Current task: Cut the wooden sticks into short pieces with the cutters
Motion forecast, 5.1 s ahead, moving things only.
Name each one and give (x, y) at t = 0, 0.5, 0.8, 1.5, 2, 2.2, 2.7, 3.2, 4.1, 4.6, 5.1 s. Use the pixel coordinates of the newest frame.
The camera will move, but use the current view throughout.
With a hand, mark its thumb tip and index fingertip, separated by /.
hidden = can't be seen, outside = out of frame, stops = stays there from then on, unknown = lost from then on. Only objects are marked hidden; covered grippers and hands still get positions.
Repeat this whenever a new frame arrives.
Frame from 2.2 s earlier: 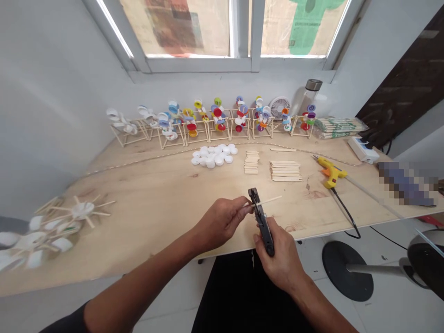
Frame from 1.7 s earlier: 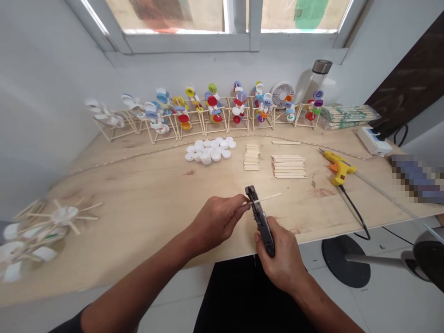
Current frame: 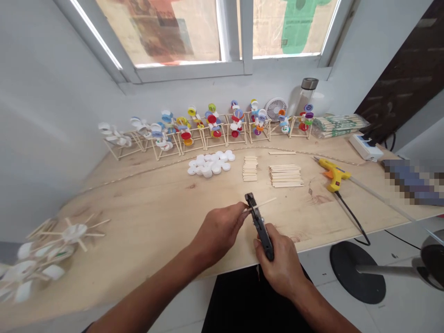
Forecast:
thin wooden stick: (260, 204) (260, 210) (260, 217) (260, 205) (259, 211) (256, 207) (255, 205) (254, 203) (253, 206) (250, 201) (256, 200)
left hand: (247, 213)/(247, 219) (247, 220)/(247, 226) (252, 220)/(250, 238) (245, 217)/(244, 223) (250, 217)/(249, 234) (248, 214)/(248, 229) (244, 215)/(241, 225) (245, 210)/(244, 224) (242, 215)/(243, 226) (241, 208)/(241, 221) (238, 212)/(243, 207)
right hand: (259, 243)/(260, 245) (260, 249)/(259, 245) (262, 254)/(259, 248) (259, 244)/(259, 244) (260, 251)/(258, 246) (259, 245)/(260, 246) (256, 244)/(258, 245) stops

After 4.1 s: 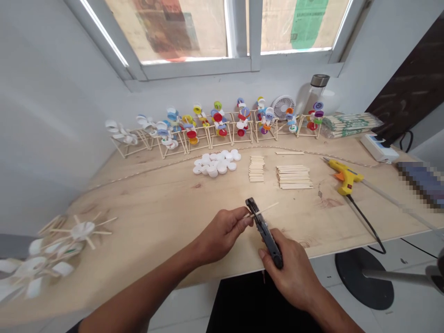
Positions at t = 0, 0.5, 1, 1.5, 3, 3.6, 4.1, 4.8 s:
thin wooden stick: (262, 210) (259, 205) (265, 204) (268, 209) (271, 208) (271, 213) (269, 208) (268, 208)
left hand: (251, 220)/(252, 231) (250, 212)/(250, 226) (246, 215)/(252, 211) (251, 223)/(258, 217) (256, 219)/(259, 216) (262, 220)/(260, 231) (254, 221)/(257, 218) (261, 213)/(258, 227)

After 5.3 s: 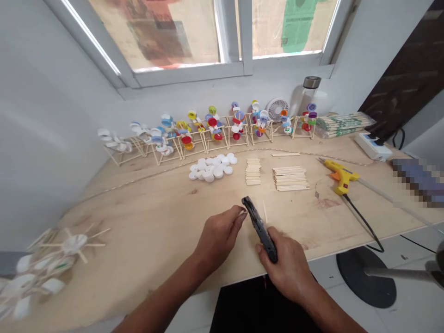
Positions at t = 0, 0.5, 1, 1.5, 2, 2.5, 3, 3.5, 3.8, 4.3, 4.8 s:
black cutters: (260, 229) (288, 230) (290, 231) (290, 232) (289, 233) (290, 235) (290, 234) (294, 234) (299, 240) (301, 245) (305, 245)
thin wooden stick: (243, 212) (256, 208) (257, 213) (260, 217) (259, 219) (256, 189) stops
left hand: (244, 218)/(246, 222) (256, 210)/(251, 217) (256, 220)/(251, 218) (261, 220)/(252, 221) (254, 226)/(252, 226) (251, 192)/(252, 195) (257, 194)/(256, 197) (252, 199)/(253, 201) (246, 203)/(249, 206) (237, 199)/(243, 202) (239, 199)/(241, 205)
right hand: (261, 246)/(264, 249) (278, 246)/(275, 241) (280, 249)/(276, 243) (280, 250)/(277, 243) (279, 250)/(275, 243) (279, 250)/(276, 245) (279, 248)/(275, 243) (284, 249)/(279, 241) (287, 255)/(282, 245) (289, 259)/(283, 247) (294, 263)/(286, 249)

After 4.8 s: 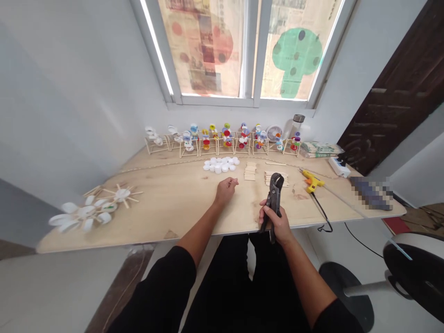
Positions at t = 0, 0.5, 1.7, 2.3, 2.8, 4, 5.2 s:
black cutters: (273, 201) (287, 200) (285, 195) (286, 194) (281, 193) stops
thin wooden stick: hidden hidden (277, 183) (272, 191) (256, 197) (258, 198) (260, 200)
left hand: (237, 180)/(238, 186) (241, 183)/(241, 189) (273, 184)/(272, 187) (263, 190)/(262, 193) (249, 200)/(248, 201) (246, 200)/(248, 202) (259, 205)/(256, 207)
right hand: (265, 208)/(263, 205) (278, 203)/(274, 199) (278, 198)/(273, 194) (276, 200)/(272, 194) (272, 200)/(269, 195) (274, 200)/(270, 194) (268, 195)/(269, 191)

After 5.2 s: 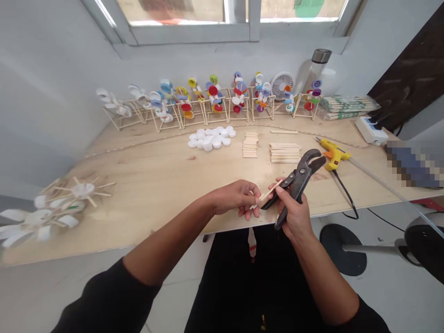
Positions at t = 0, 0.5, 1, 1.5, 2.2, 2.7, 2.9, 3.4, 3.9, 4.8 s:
black cutters: (298, 182) (298, 183) (300, 184) (301, 183) (300, 184) (295, 184) (293, 194) (277, 204) (271, 203) (266, 199)
thin wooden stick: (266, 194) (268, 195) (268, 195) (266, 194) (259, 188) (253, 184) (249, 179) (244, 173) (254, 182) (260, 178)
left hand: (266, 204)/(260, 203) (270, 204)/(262, 203) (269, 203)/(264, 204) (267, 204)/(260, 203) (260, 197)/(253, 197) (251, 193)/(246, 193) (248, 188)/(243, 190) (242, 182)/(237, 184) (251, 189)/(246, 193) (247, 188)/(246, 191)
right hand: (278, 187)/(279, 180) (275, 189)/(279, 182) (275, 189)/(280, 182) (275, 190)/(280, 182) (276, 190)/(281, 182) (275, 193)/(277, 183) (277, 209)/(274, 199) (273, 222)/(271, 214) (267, 222)/(264, 211) (258, 216)/(256, 209)

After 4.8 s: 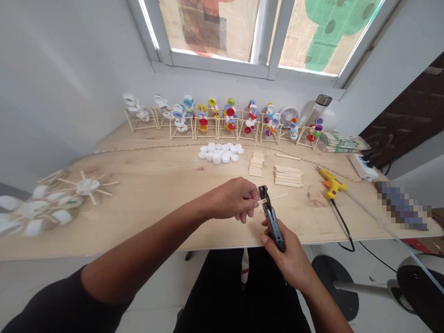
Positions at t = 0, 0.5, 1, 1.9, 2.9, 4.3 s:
left hand: (258, 206)/(257, 209) (255, 205)/(257, 208) (255, 202)/(256, 207) (258, 201)/(256, 207) (259, 201)/(258, 206) (257, 194)/(253, 192)

